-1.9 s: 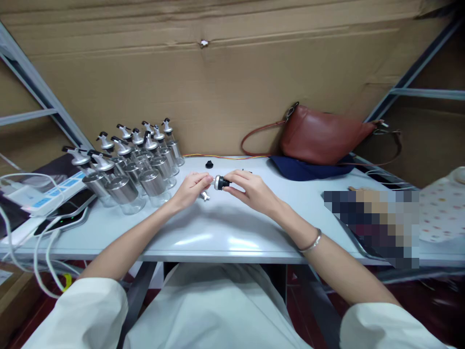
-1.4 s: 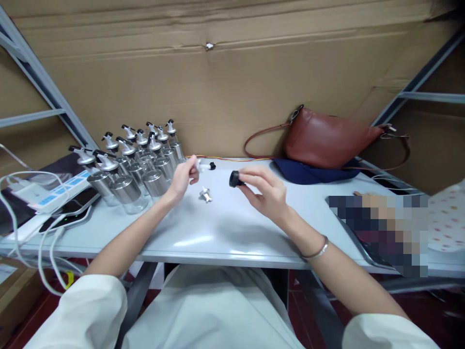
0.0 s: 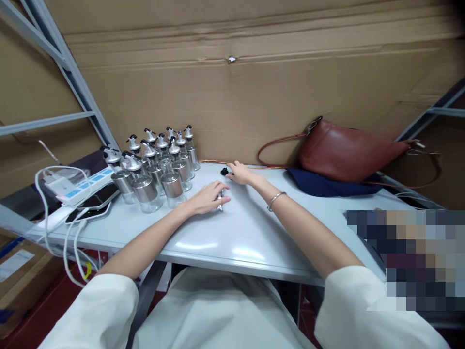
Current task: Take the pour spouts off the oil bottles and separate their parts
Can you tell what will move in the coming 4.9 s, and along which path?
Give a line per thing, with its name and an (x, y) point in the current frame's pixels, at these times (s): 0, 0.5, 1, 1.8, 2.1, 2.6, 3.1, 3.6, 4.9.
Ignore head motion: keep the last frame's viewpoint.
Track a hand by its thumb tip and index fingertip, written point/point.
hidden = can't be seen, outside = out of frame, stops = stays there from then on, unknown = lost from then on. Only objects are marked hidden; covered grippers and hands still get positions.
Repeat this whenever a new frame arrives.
glass oil bottle with steel sleeve: (146, 191) (146, 191) (146, 191) (155, 199) (179, 217) (230, 235) (238, 235) stops
black spout lever: (129, 154) (129, 154) (129, 154) (137, 162) (173, 177) (235, 187) (248, 205) (267, 175) (263, 186)
silver spout nozzle: (134, 164) (134, 164) (134, 164) (141, 171) (173, 188) (231, 200) (237, 201) stops
small black spout cap: hidden hidden hidden (131, 161) (163, 172) (227, 175) (231, 179) (235, 183) (232, 184)
left hand: (229, 198)/(229, 192) (233, 203)/(232, 197) (230, 197)/(231, 192) (148, 175)/(144, 169) (174, 197)/(173, 191) (233, 209)/(240, 197) (239, 209)/(244, 203) stops
right hand: (228, 175)/(227, 166) (226, 177)/(222, 173) (224, 174)/(219, 165) (319, 182)/(294, 172) (288, 188)/(271, 176) (232, 198)/(245, 202) (254, 197)/(248, 202) (244, 179)/(258, 190) (265, 186)/(263, 184)

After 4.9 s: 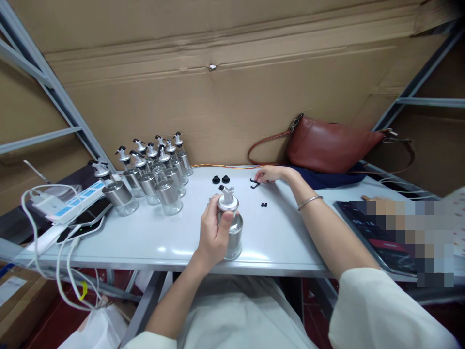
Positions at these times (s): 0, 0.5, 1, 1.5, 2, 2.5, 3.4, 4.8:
glass oil bottle with steel sleeve: (232, 237) (233, 237) (233, 237) (233, 236) (232, 236) (234, 235) (233, 241) (142, 201)
silver spout nozzle: (227, 201) (227, 200) (227, 201) (228, 200) (228, 201) (231, 201) (230, 201) (267, 173)
small black spout cap: (221, 187) (220, 187) (220, 188) (220, 187) (222, 187) (224, 185) hidden (263, 157)
left hand: (227, 210)/(232, 204) (227, 210)/(232, 206) (227, 211)/(232, 206) (227, 211)/(232, 204) (226, 210)/(232, 206) (230, 208)/(237, 202) (229, 210)/(235, 203) (125, 169)/(127, 170)
right hand: (257, 185)/(256, 183) (258, 188)/(253, 183) (256, 187)/(259, 184) (255, 182)/(257, 180) (226, 194)/(231, 200) (230, 196)/(237, 201) (218, 188)/(233, 199) (257, 162)/(265, 172)

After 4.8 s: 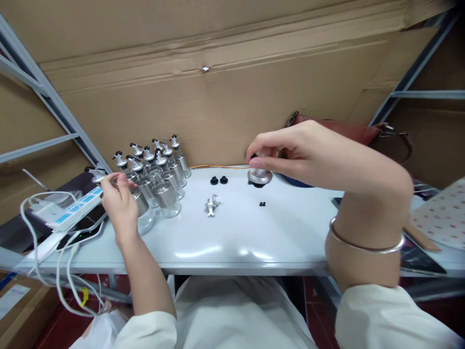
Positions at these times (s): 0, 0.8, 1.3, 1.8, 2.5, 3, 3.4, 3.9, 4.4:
silver spout nozzle: (259, 174) (249, 176) (231, 197) (224, 188) (224, 182) (228, 186) stops
black spout stopper: (259, 184) (245, 185) (226, 204) (216, 190) (218, 184) (222, 187) stops
small black spout cap: (254, 157) (254, 163) hidden hidden hidden hidden (264, 197) (261, 201) (260, 202)
left hand: (121, 174)/(123, 175) (158, 176)/(139, 165) (242, 206)/(232, 194) (231, 196)/(222, 186) (225, 185)/(221, 178) (231, 192)/(224, 188) (231, 194)/(223, 191) (231, 194)/(223, 191) (229, 196)/(229, 187)
right hand: (249, 163)/(257, 172) (250, 168)/(252, 176) (240, 182)/(246, 190) (231, 183)/(245, 189) (241, 173)/(241, 176) (264, 186)/(263, 184) (267, 202)/(264, 197) (265, 206)/(260, 200) (237, 186)/(243, 185)

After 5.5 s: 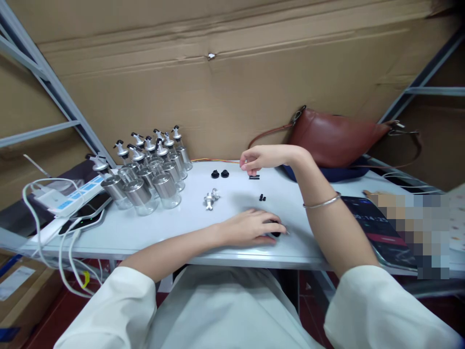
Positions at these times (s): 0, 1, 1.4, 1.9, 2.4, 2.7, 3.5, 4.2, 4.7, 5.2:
silver spout nozzle: hidden hidden hidden (224, 176) (227, 166) (235, 176) (226, 172) (225, 170) (217, 156) (219, 172)
black spout stopper: (275, 230) (232, 180) (227, 176) (230, 172) (233, 162) (242, 178) (233, 172) (232, 169) (248, 159) (237, 179)
left hand: (278, 243)/(285, 234) (243, 185)/(231, 172) (234, 181)/(227, 164) (236, 181)/(229, 164) (226, 174)/(225, 171) (236, 179)/(234, 181) (228, 166)/(218, 178) (226, 164)/(214, 178) (214, 157)/(211, 167) (217, 172)/(218, 179)
right hand: (243, 171)/(245, 172) (234, 181)/(243, 179) (227, 172)/(242, 178) (231, 172)/(244, 177) (232, 162)/(246, 172) (233, 168)/(245, 181) (232, 173)/(234, 181) (235, 176)/(230, 170) (254, 155)/(248, 167) (241, 180)/(233, 177)

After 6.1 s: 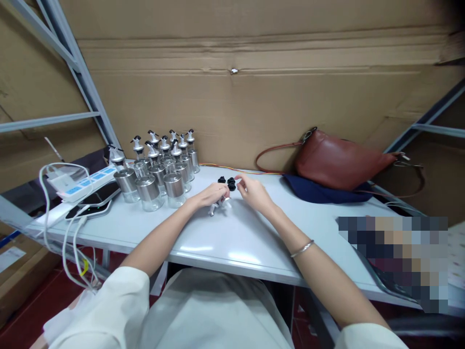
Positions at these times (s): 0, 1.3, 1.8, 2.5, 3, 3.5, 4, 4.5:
glass oil bottle with steel sleeve: (127, 183) (127, 183) (127, 183) (127, 183) (159, 196) (193, 210) (230, 225) (248, 238)
silver and black pour spout: (116, 155) (116, 155) (116, 155) hidden hidden hidden (232, 191) (251, 202)
left hand: (225, 193)/(227, 199) (228, 191)/(231, 194) (232, 184)/(234, 194) (117, 147)/(107, 138) unknown
right hand: (240, 185)/(234, 180) (226, 216)/(239, 211) (231, 211)/(242, 207) (238, 191)/(251, 195) (240, 188)/(250, 194) (239, 188)/(248, 194) (247, 198)/(240, 184) (256, 206)/(243, 198)

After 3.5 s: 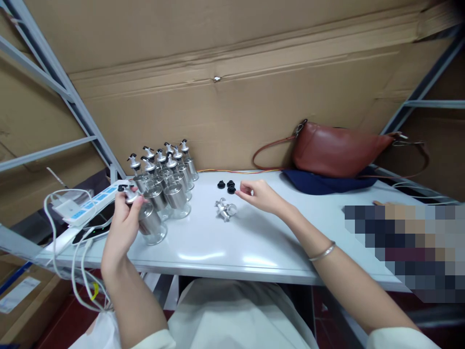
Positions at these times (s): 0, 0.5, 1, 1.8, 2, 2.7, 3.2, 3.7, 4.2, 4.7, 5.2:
glass oil bottle with steel sleeve: (193, 221) (231, 232) (250, 243) (247, 236) (186, 229) (135, 194) (136, 199) stops
silver and black pour spout: hidden (228, 197) (248, 205) (279, 191) (264, 212) (257, 224) (259, 224) (263, 228) (265, 229) (266, 231) (264, 234)
right hand: (237, 192)/(246, 197) (241, 203)/(234, 190) (250, 211)/(238, 204) (297, 190)/(265, 192) (268, 206)/(264, 218) (258, 223)/(253, 227) (256, 222)/(257, 229) (256, 225)/(263, 233) (258, 224)/(256, 232) (258, 228)/(267, 242) (257, 230)/(265, 245)

